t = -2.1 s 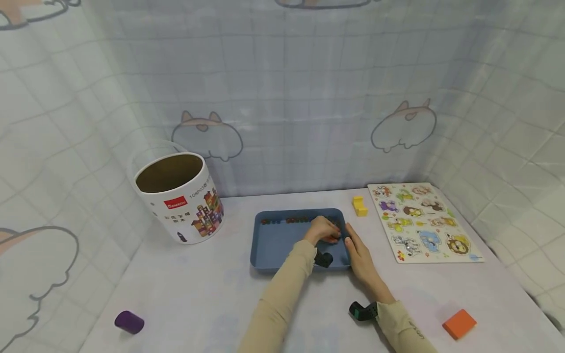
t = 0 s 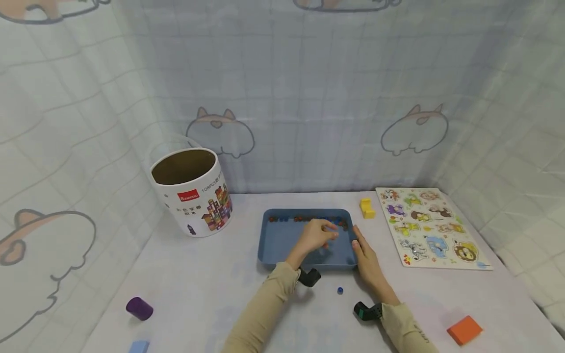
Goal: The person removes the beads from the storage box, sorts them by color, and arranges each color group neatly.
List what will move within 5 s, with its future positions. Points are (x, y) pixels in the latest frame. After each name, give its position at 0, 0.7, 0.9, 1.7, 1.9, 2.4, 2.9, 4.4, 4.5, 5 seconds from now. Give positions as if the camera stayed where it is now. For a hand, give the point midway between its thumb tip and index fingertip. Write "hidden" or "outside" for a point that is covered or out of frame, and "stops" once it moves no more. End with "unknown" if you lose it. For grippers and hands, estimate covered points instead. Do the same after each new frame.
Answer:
reddish-brown glass bead: hidden hidden hidden hidden (324, 257) (335, 298) (342, 315) stops
left hand: (332, 235) (340, 232) (340, 233) (326, 237) (318, 261) (329, 303) (338, 313) (338, 228) (335, 226) (324, 282)

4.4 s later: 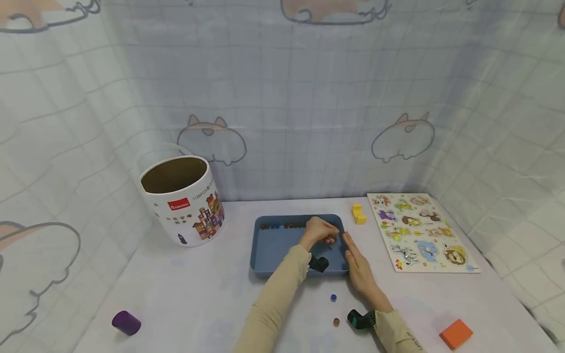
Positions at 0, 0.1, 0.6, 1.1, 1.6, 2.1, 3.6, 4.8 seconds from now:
greenish-brown glass bead: hidden hidden (323, 285) (330, 321) stops
left hand: (331, 234) (328, 232) (318, 289) (324, 328) (321, 293) (323, 255) (324, 231) (317, 325)

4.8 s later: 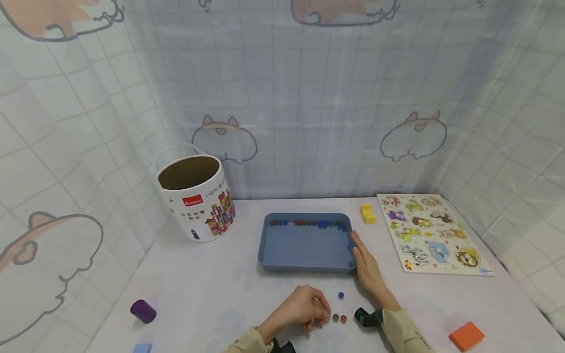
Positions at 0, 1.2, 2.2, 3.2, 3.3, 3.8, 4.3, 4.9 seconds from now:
left hand: (323, 320) (332, 227) (336, 231) (313, 310) (314, 315) (319, 304) (329, 234) (332, 223)

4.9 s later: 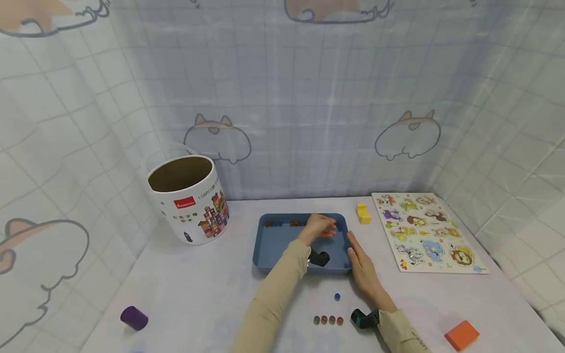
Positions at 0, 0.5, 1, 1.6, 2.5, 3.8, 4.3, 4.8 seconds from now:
blue glass bead: hidden hidden hidden (343, 269) (331, 298) stops
left hand: (328, 223) (334, 233) (337, 231) (337, 272) (326, 302) (310, 227) (310, 233) (309, 231)

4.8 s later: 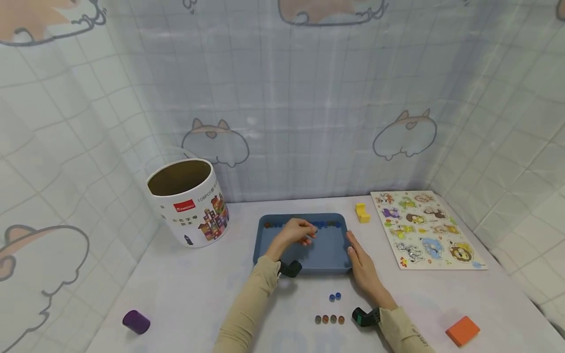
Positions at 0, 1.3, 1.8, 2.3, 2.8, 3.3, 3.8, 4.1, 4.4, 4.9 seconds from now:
blue glass bead: (316, 230) (324, 301) (324, 301) (324, 301) (324, 301) (324, 301) (324, 301) (324, 301) (324, 302) (325, 297)
blue glass bead: hidden hidden hidden hidden hidden (319, 233) (317, 292) (315, 297) hidden hidden
left hand: (309, 232) (322, 282) (313, 224) (315, 226) (313, 229) (314, 234) (311, 294) (311, 298) (318, 300) (318, 304)

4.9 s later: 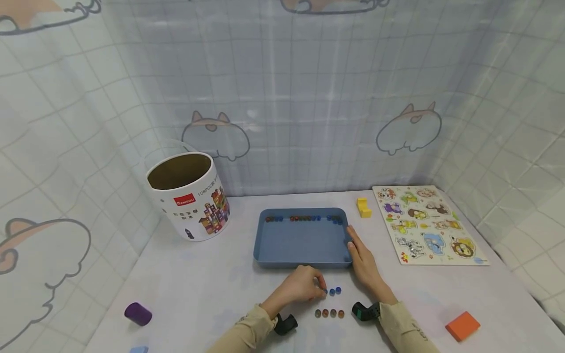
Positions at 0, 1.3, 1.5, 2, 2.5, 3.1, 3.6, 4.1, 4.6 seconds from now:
blue glass bead: hidden hidden hidden (327, 230) (309, 276) (307, 293) stops
left hand: (318, 298) (334, 230) (336, 233) (321, 231) (303, 278) (303, 285) (319, 224) (335, 227) (327, 225)

